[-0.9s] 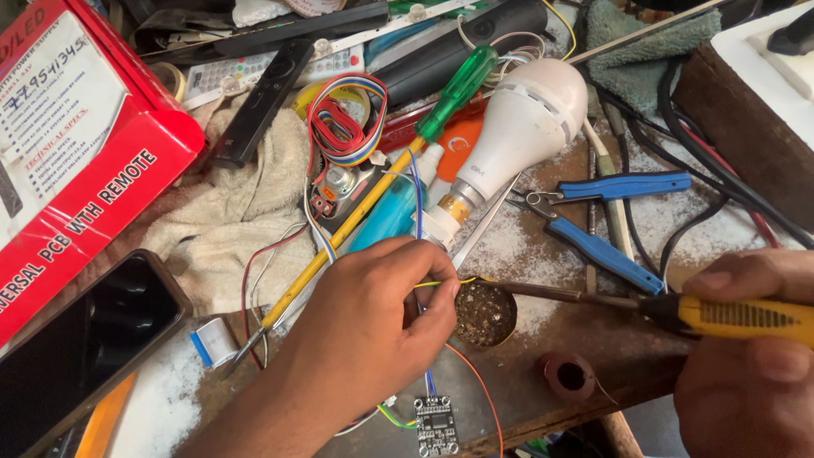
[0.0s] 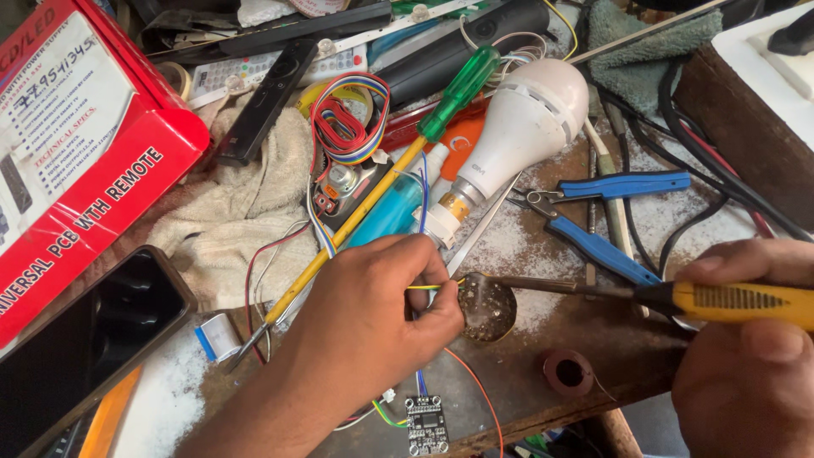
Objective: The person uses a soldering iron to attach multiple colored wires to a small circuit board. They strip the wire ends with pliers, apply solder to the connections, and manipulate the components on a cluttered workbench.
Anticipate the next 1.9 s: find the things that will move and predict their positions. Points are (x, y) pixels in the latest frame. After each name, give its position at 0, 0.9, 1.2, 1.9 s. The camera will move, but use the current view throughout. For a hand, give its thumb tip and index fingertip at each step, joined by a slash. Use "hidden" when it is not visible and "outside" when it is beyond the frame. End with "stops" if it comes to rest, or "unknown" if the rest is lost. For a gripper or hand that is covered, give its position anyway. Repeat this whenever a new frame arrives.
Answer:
yellow-handled soldering iron: (680, 300) (713, 289) (706, 297) (696, 296)
small circuit board with colored wires: (426, 425) (423, 432) (415, 437) (413, 437)
right hand: (772, 330)/(735, 309) (786, 310)/(758, 307) (772, 287)/(748, 287) (772, 291)/(744, 293)

